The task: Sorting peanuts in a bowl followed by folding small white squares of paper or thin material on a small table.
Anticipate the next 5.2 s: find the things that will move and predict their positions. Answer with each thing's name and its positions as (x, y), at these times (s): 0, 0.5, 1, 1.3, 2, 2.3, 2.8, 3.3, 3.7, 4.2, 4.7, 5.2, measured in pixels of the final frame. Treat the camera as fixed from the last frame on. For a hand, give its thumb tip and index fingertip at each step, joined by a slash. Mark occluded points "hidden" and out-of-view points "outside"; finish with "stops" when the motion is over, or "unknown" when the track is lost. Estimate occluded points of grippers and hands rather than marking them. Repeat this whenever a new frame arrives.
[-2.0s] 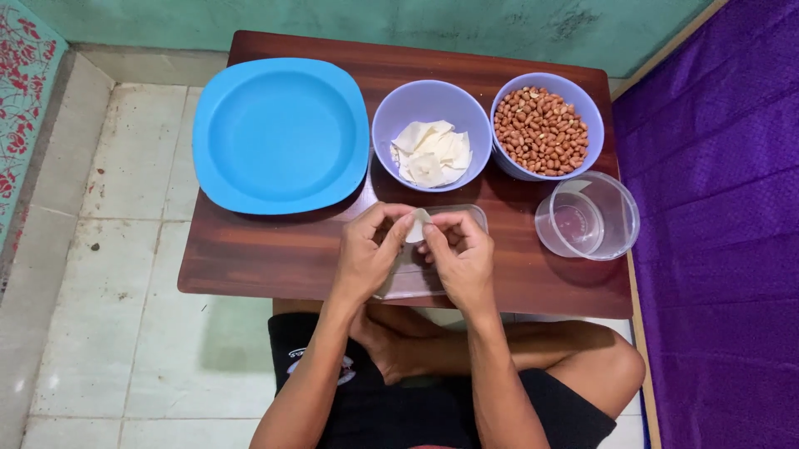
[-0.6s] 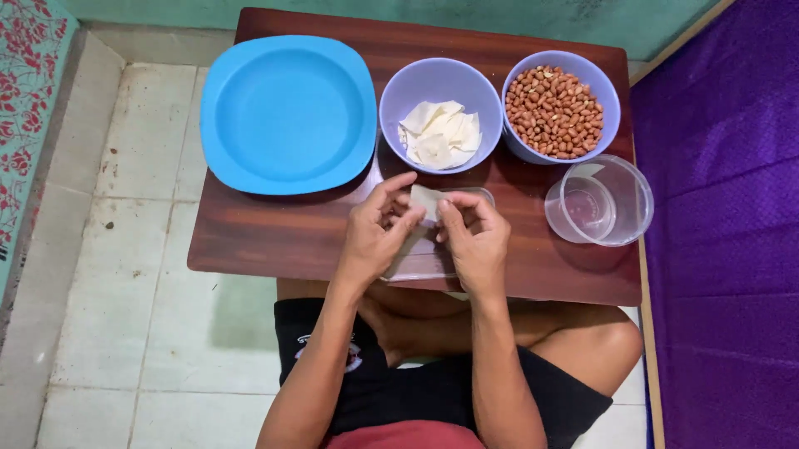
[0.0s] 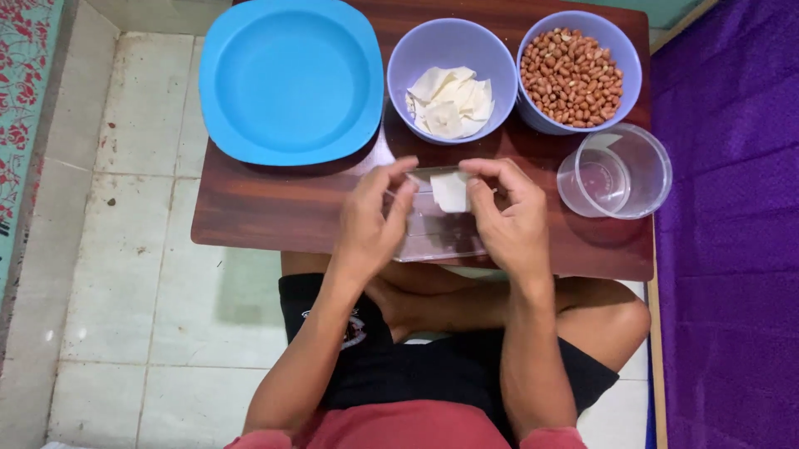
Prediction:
white wrapper square: (449, 192) (436, 205) (458, 217) (458, 217) (443, 211) stops
left hand: (414, 187)/(417, 161) (419, 214)/(429, 206) (477, 181)/(492, 167) (525, 125)/(547, 111) (435, 226)/(435, 212) (434, 225)/(431, 222) (437, 226)/(433, 217) (437, 223)/(438, 222) (438, 219)/(435, 220) (436, 218)/(430, 216) stops
right hand: (471, 181)/(460, 166) (445, 214)/(440, 206) (537, 157)/(526, 144) (559, 107)/(564, 94) (459, 220)/(449, 218) (452, 219)/(440, 212) (448, 222)/(439, 208) (445, 222)/(442, 218) (443, 223)/(442, 221) (443, 219)/(440, 216) stops

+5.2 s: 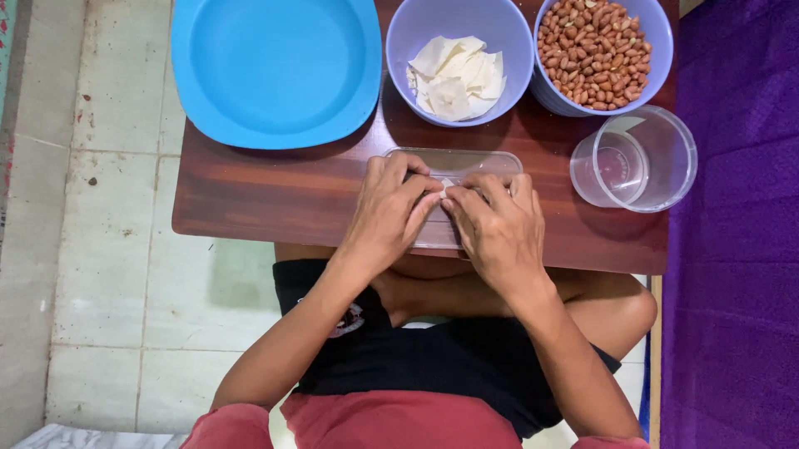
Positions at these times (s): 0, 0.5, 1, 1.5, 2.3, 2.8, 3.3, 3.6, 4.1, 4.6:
white wrapper square: (446, 188) (458, 190) (447, 180) (452, 182) (477, 181) (495, 178) (506, 195) (513, 186) (515, 185) (526, 206)
round clear plastic tub: (635, 160) (635, 160) (635, 160) (635, 160) (635, 160) (635, 160) (617, 174) (590, 188) (584, 186) (584, 186)
left hand: (440, 196)/(439, 192) (448, 195)/(457, 176) (453, 188)/(447, 176) (462, 195)/(454, 186) (486, 193)/(485, 185) (504, 188)/(496, 183) (509, 211)/(500, 207) (521, 199)/(511, 198) (518, 189)/(518, 193) (525, 210)/(531, 212)
right hand: (448, 197)/(449, 195) (467, 190)/(451, 204) (465, 192)/(456, 182) (468, 193)/(462, 185) (494, 185)/(488, 181) (513, 212)/(519, 202) (585, 219)/(581, 207) (562, 237)/(559, 225) (553, 216)/(562, 207) (548, 225)/(550, 209)

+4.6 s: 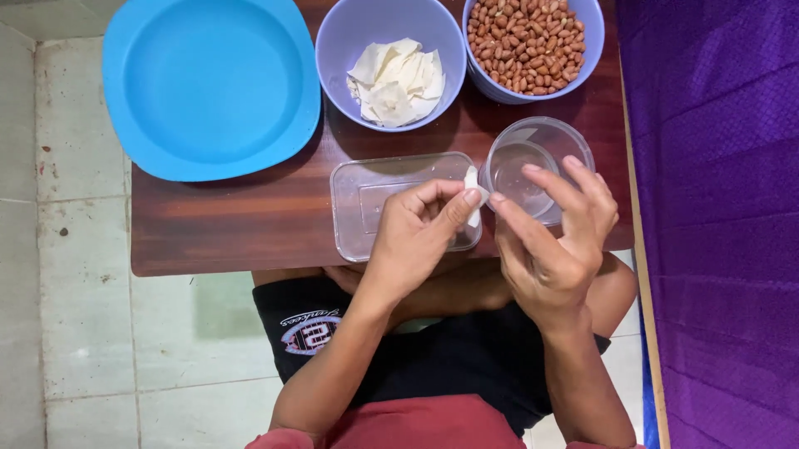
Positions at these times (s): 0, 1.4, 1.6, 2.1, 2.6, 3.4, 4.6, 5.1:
white wrapper square: (474, 196) (458, 196) (450, 185) (425, 181) (402, 222) (317, 179) (258, 166) (274, 166)
blue plastic plate: (211, 84) (211, 84) (211, 84) (211, 84) (211, 84) (199, 91) (218, 120) (229, 121)
left hand: (472, 201)/(481, 201) (453, 203)/(462, 196) (451, 205)/(455, 188) (437, 192)/(430, 178) (416, 244)/(407, 179) (299, 169)/(274, 130) (244, 167)/(236, 130) (240, 160)/(239, 128)
right hand: (498, 211)/(494, 196) (477, 206)/(490, 178) (461, 196)/(467, 186) (437, 189)/(429, 181) (402, 232)/(398, 220) (332, 181)/(323, 180) (269, 147)/(282, 168) (288, 166)/(270, 163)

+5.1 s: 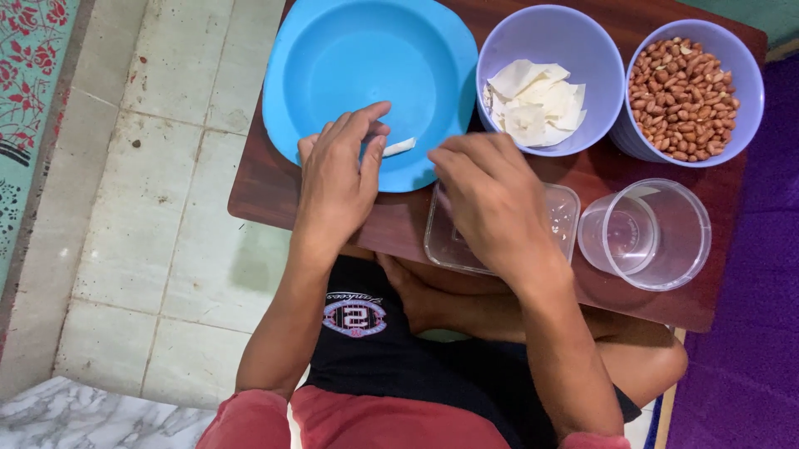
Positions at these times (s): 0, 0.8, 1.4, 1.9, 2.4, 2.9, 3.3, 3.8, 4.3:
white wrapper square with a hole: (524, 122) (525, 165) (525, 204) (533, 206) (541, 170) (551, 127) (561, 84) stops
white wrapper square: hidden hidden hidden hidden hidden hidden (555, 169) (540, 206) (519, 225)
purple bowl of white wrappers: (549, 80) (558, 100) (582, 90) stops
left hand: (380, 138)/(391, 107) (534, 128)/(535, 134) (544, 218)/(541, 213) (535, 192)/(540, 212) (531, 81)/(526, 91) (537, 79)/(539, 79) (577, 152)/(581, 152) (561, 184)/(558, 188) (531, 193)/(506, 221)
right hand: (438, 165)/(424, 158) (544, 193)/(597, 142) (551, 207)/(559, 192) (562, 207)/(560, 190) (574, 153)/(576, 124) (581, 152)/(591, 124) (573, 169)/(579, 149) (562, 190)/(555, 188) (544, 200)/(522, 208)

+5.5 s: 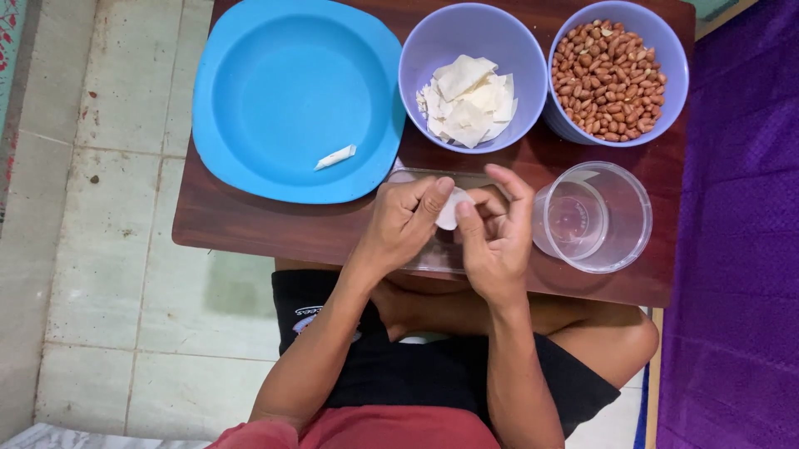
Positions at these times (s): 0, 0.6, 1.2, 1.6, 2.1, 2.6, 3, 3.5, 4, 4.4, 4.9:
white wrapper square: (452, 208) (450, 208) (452, 202) (453, 203) (463, 193) (455, 209) (449, 213) (446, 213) (449, 192) (449, 193) (448, 213)
purple bowl of white wrappers: (473, 79) (473, 79) (473, 79) (473, 79) (473, 79) (473, 79) (473, 79) (473, 79) (472, 74) (471, 60) (471, 60)
left hand: (448, 180)/(429, 228) (442, 183)/(439, 208) (438, 176)/(439, 218) (453, 192)/(448, 203) (453, 200)/(445, 158) (459, 203)/(462, 175) (455, 199)/(455, 191) (453, 197)/(454, 190) (438, 182)/(444, 172) (440, 182)/(444, 174) (453, 193)/(455, 182)
right hand: (465, 204)/(493, 167) (456, 210)/(491, 172) (479, 201)/(494, 182) (468, 199)/(470, 194) (470, 202)/(493, 174) (468, 197)/(466, 189) (458, 204)/(465, 195) (459, 200)/(458, 191) (482, 187)/(492, 145) (456, 205)/(468, 174) (461, 202)/(461, 194)

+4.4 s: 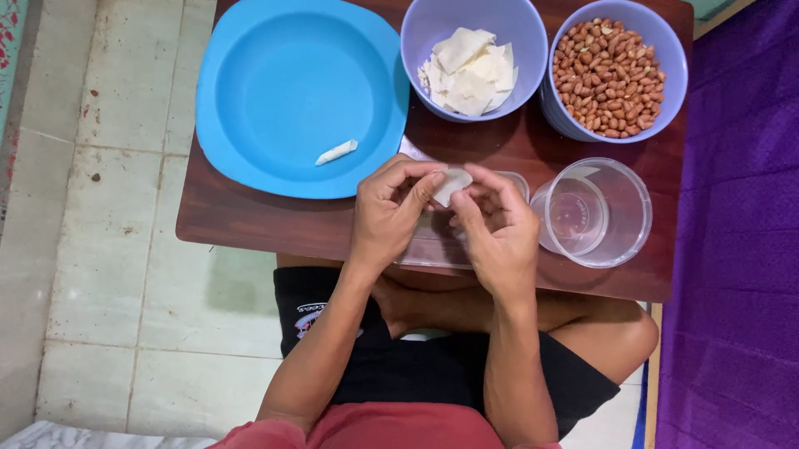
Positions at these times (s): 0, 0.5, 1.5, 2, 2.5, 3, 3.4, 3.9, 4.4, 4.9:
white wrapper square: (451, 186) (449, 206) (453, 194) (453, 191) (458, 196) (457, 199) (456, 205) (453, 204) (442, 188) (449, 213)
left hand: (442, 174)/(445, 167) (455, 186)/(457, 175) (452, 182)/(456, 178) (446, 176)/(453, 169) (453, 185)/(453, 177) (455, 187)/(458, 181) (455, 190)/(460, 186) (455, 191)/(455, 184) (426, 174)/(434, 164) (439, 210)/(446, 196)
right hand: (457, 198)/(469, 167) (462, 195)/(462, 187) (462, 191)/(468, 191) (466, 188)/(463, 186) (475, 188)/(479, 181) (474, 187)/(478, 183) (468, 187)/(468, 184) (469, 188)/(468, 184) (460, 194)/(457, 183) (449, 227)/(448, 216)

